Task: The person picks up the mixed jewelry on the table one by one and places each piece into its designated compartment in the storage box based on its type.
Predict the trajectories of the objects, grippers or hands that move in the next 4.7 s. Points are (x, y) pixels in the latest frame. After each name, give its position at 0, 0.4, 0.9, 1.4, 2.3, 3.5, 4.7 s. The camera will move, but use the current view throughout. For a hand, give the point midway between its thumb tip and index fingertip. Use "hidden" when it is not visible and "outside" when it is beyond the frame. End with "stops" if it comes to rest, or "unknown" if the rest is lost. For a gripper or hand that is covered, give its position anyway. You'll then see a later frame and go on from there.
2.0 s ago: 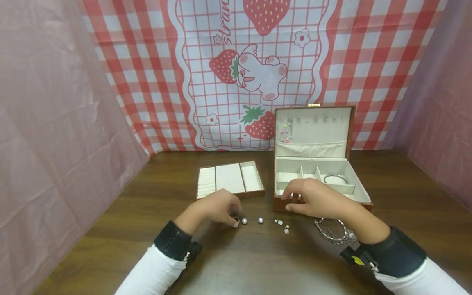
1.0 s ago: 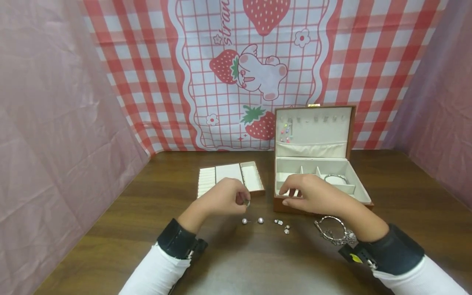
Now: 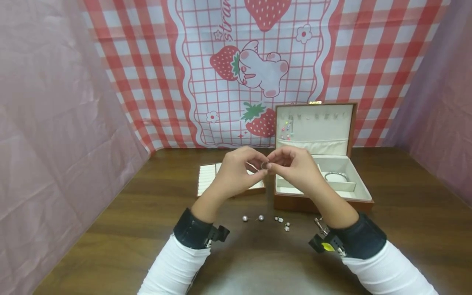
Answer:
small dark metal ring: (265, 166) (262, 168) (255, 166) (219, 169) (207, 174) (200, 189) hidden
left hand: (270, 166) (265, 169) (258, 166) (223, 167) (211, 172) (204, 187) (206, 191)
right hand: (271, 163) (269, 167) (260, 166) (251, 168) (261, 180) stops

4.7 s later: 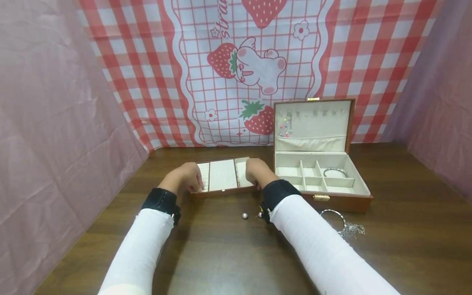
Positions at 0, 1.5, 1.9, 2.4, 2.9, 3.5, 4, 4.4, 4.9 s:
silver chain pendant necklace: (353, 230) (353, 230) (353, 230) (353, 230) (353, 233) (353, 231) (352, 229) (313, 216) (314, 184)
left hand: (205, 189) (234, 171) (249, 180) (255, 187) (259, 190) (261, 194) (263, 196) (266, 196) (277, 176)
right hand: (260, 177) (296, 177) (317, 194) (324, 214) (330, 224) (330, 215) (325, 196) (313, 170) (294, 134)

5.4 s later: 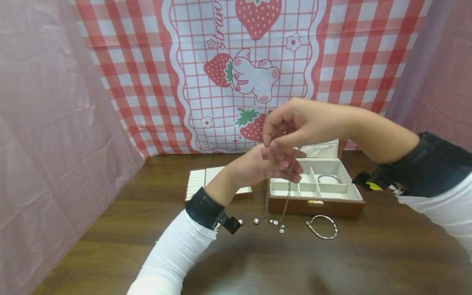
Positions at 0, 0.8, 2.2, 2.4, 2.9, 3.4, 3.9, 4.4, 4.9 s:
silver chain pendant necklace: (277, 196) (271, 183) (289, 164) (299, 161) (312, 146) (314, 138) (324, 137) (322, 137) (320, 137)
left hand: (296, 162) (274, 138) (276, 127) (281, 129) (273, 162) (279, 181) stops
right hand: (276, 149) (281, 159) (283, 120) (287, 112) (300, 99) (303, 95) (321, 99) (321, 115) (327, 117)

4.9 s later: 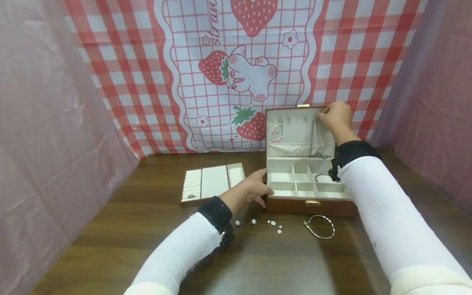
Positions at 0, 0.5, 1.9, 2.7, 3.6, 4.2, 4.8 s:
left hand: (276, 181) (276, 180) (275, 181) (313, 138) (313, 152) (308, 151) (306, 153)
right hand: (325, 115) (330, 130) (324, 152) (330, 142) (323, 130) (325, 132) (326, 134)

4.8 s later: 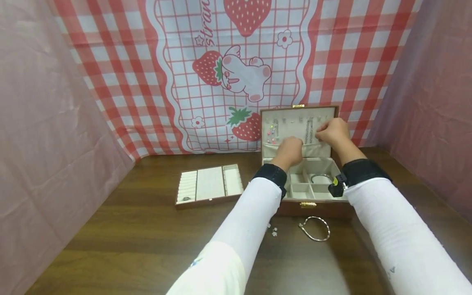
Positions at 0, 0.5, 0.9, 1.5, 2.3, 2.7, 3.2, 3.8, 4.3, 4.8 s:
silver open bangle: (316, 229) (316, 229) (316, 229) (316, 229) (312, 231) (311, 230) (294, 211) (264, 164) (261, 166) (264, 170)
left hand: (302, 153) (300, 151) (276, 163) (254, 196) (252, 214) (254, 215) (254, 206) (258, 168) stops
right hand: (321, 135) (304, 143) (302, 168) (310, 221) (322, 241) (323, 238) (306, 204) (280, 165) (280, 166) (329, 144)

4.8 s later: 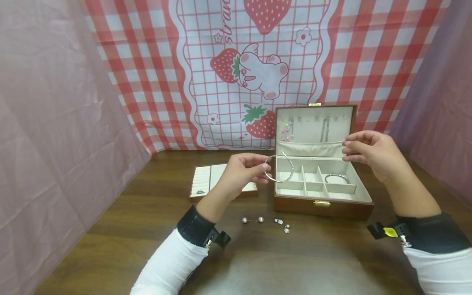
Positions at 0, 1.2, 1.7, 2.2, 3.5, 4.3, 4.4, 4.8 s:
silver open bangle: (279, 167) (299, 128) (296, 153) (294, 165) (292, 171) (290, 176) stops
left hand: (273, 164) (294, 129) (292, 147) (290, 155) (294, 156) (296, 153) (297, 153) (302, 165)
right hand: (347, 142) (358, 170) (359, 176) stops

